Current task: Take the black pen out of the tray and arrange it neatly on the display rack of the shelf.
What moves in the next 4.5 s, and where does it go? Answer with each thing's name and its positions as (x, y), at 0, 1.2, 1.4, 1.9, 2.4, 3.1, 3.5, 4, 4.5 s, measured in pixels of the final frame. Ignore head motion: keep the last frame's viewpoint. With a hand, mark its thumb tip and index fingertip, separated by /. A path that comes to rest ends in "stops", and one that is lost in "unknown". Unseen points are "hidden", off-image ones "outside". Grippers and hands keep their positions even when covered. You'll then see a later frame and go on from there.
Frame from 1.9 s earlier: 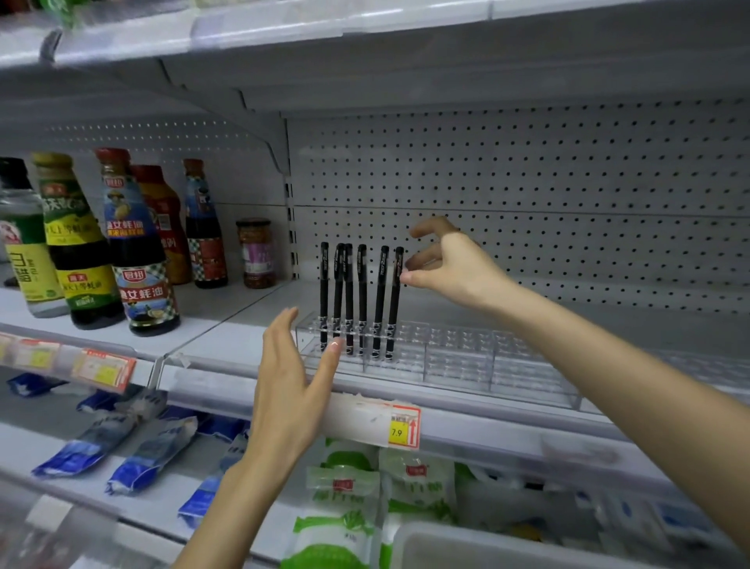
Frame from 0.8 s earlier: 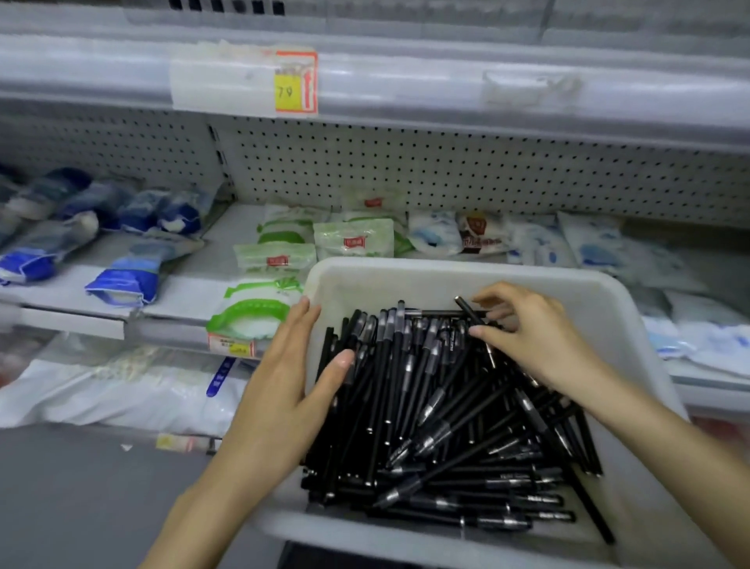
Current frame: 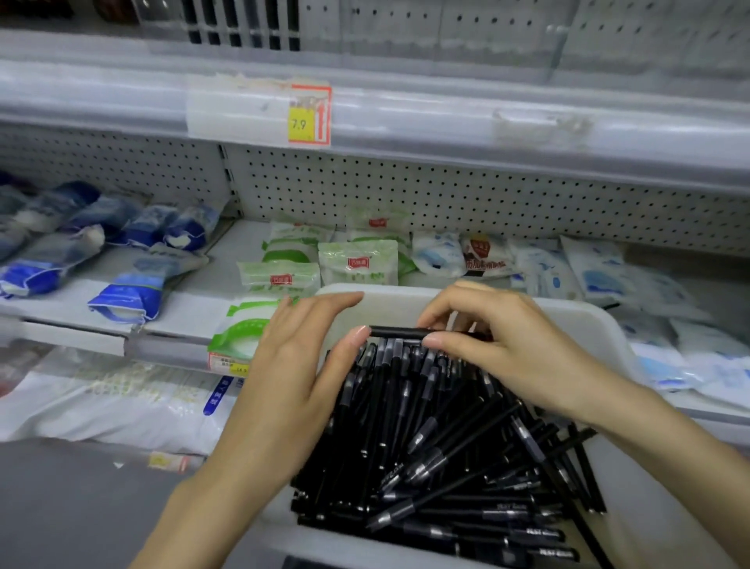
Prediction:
black pen: (428, 334) outside outside outside outside stops
black pen: hidden hidden hidden hidden hidden hidden (397, 387) (401, 395) (399, 324)
left hand: (366, 328)/(374, 298) outside outside outside outside (316, 338)/(320, 297) (326, 351)/(317, 304) (318, 372)/(312, 317) (284, 345)/(297, 287)
right hand: (418, 339)/(415, 333) outside outside outside outside (391, 339)/(383, 301) (379, 374)/(378, 318) (379, 395)/(368, 342) (379, 289)/(376, 279)

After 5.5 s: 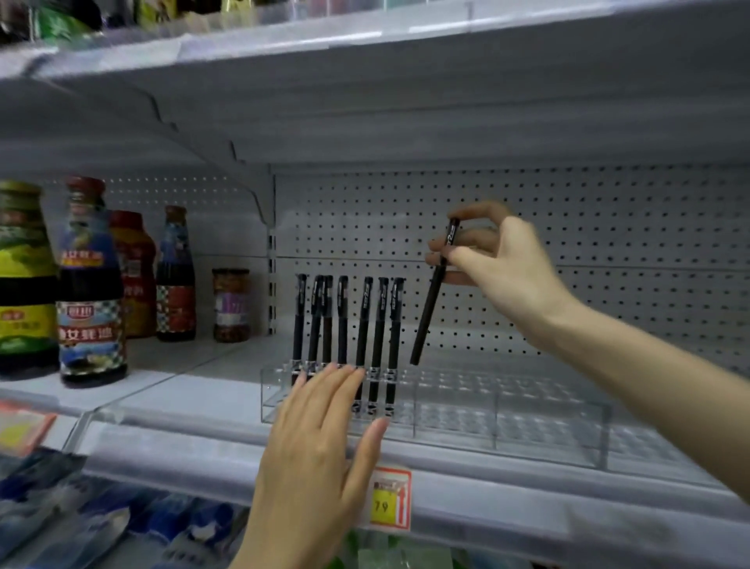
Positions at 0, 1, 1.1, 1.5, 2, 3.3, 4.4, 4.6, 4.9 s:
black pen: (435, 291) (414, 340) (408, 355) stops
black pen: hidden hidden hidden hidden hidden outside (481, 307) (452, 305) (437, 326)
left hand: (383, 407)/(367, 373) (383, 415)/(360, 365) (384, 420)/(360, 364) (383, 512)/(352, 427) outside outside (394, 401)/(386, 375) (394, 400)/(388, 376) (400, 409)/(390, 377)
right hand: (448, 246)/(448, 218) (409, 310)/(422, 271) (411, 314)/(428, 274) (455, 456)/(456, 416) outside outside (486, 229)/(495, 213) (451, 239)/(470, 225) (424, 270)/(445, 252)

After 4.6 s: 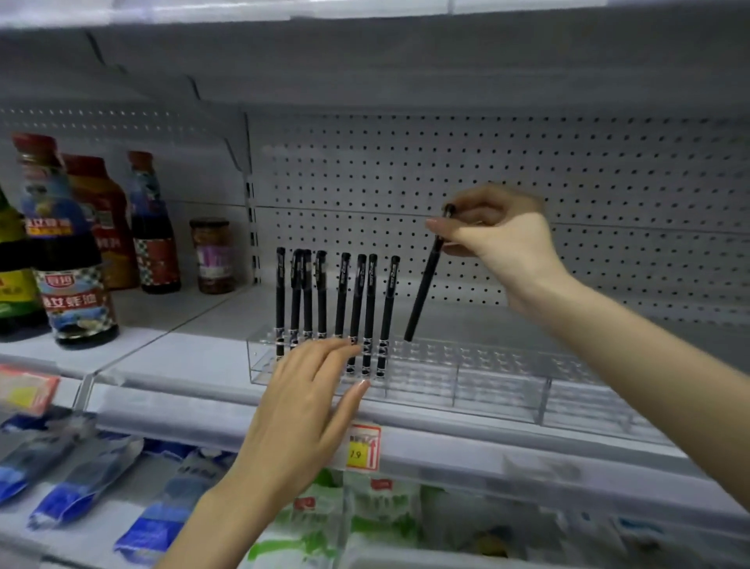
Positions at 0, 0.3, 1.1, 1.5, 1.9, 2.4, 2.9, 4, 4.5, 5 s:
black pen: (428, 273) (414, 292) (404, 316) stops
black pen: hidden hidden hidden hidden hidden outside outside (456, 426) (449, 274) (444, 275)
left hand: (366, 378)/(364, 348) (371, 384)/(365, 349) (369, 389)/(367, 337) outside/(352, 554) outside outside outside (353, 442)/(349, 385) (383, 381)/(378, 347) (387, 374)/(382, 347)
right hand: (426, 225)/(445, 209) (399, 253)/(420, 233) (408, 320)/(424, 272) outside/(408, 533) outside outside outside (507, 378)/(486, 353) (442, 223)/(447, 206) (452, 226)/(465, 214)

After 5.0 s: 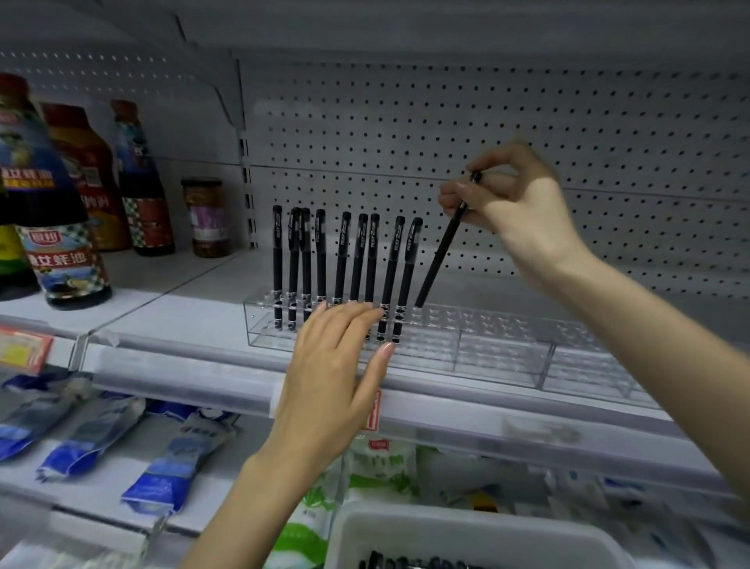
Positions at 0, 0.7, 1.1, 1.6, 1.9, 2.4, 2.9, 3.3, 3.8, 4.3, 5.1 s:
black pen: (448, 239) (419, 285) stops
black pen: hidden hidden hidden hidden hidden outside outside (453, 485) (489, 223) (454, 259) (435, 288)
left hand: (389, 337)/(383, 311) (393, 336)/(385, 310) (403, 337)/(394, 307) outside/(379, 512) outside outside outside (356, 474)/(337, 383) (427, 364)/(409, 289) (423, 350)/(413, 294) (423, 344)/(412, 292)
right hand: (461, 182)/(477, 169) (421, 243)/(429, 205) (427, 271)/(438, 225) (444, 522)/(448, 463) outside outside outside (532, 504)/(519, 480) (512, 176)/(509, 148) (466, 221)/(462, 196) (428, 263)/(431, 230)

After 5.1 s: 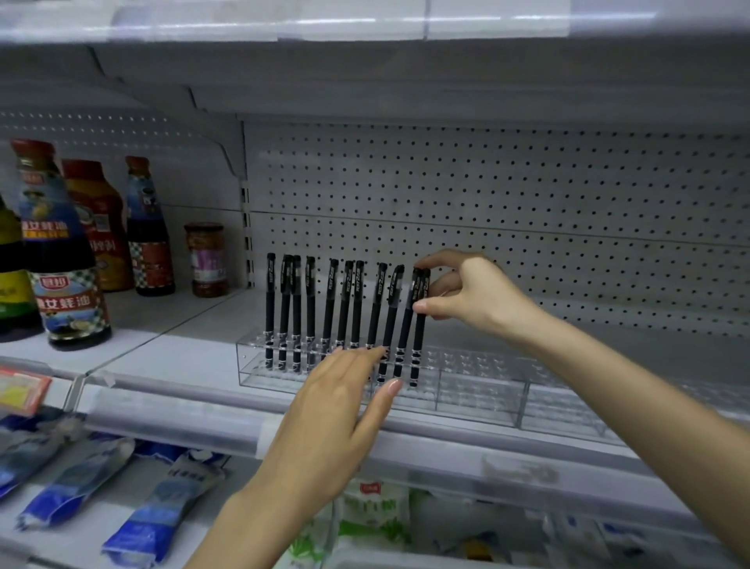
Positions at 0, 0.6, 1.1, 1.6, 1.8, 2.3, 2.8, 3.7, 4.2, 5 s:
black pen: hidden hidden hidden outside outside outside outside (472, 299) (444, 314) (435, 336)
left hand: (399, 384)/(393, 334) (404, 407)/(399, 359) outside/(360, 557) outside outside outside outside (428, 398)/(408, 333) (433, 403)/(408, 337) (434, 455)/(415, 393)
right hand: (408, 305)/(411, 275) (439, 346)/(449, 299) outside/(421, 566) outside outside outside outside/(486, 508) (479, 264)/(497, 237) (439, 288)/(445, 257) (466, 371)/(467, 330)

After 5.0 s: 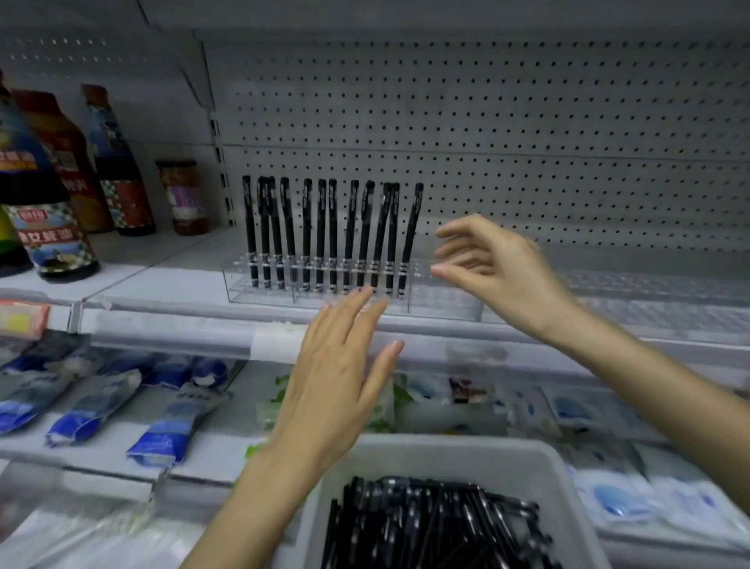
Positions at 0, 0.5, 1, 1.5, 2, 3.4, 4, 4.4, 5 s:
black pen: hidden outside outside outside outside outside (478, 177) (444, 209) (424, 232)
left hand: (400, 335)/(387, 294) outside/(331, 507) outside/(317, 524) outside/(318, 530) outside/(318, 531) (326, 555)/(306, 494) (378, 301)/(361, 258) (382, 302)/(366, 268) (382, 306)/(368, 268)
right hand: (429, 270)/(431, 235) (432, 546)/(426, 511) outside/(439, 559) outside outside outside/(403, 567) (499, 139)/(493, 133) (456, 172)/(446, 168) (418, 199)/(422, 181)

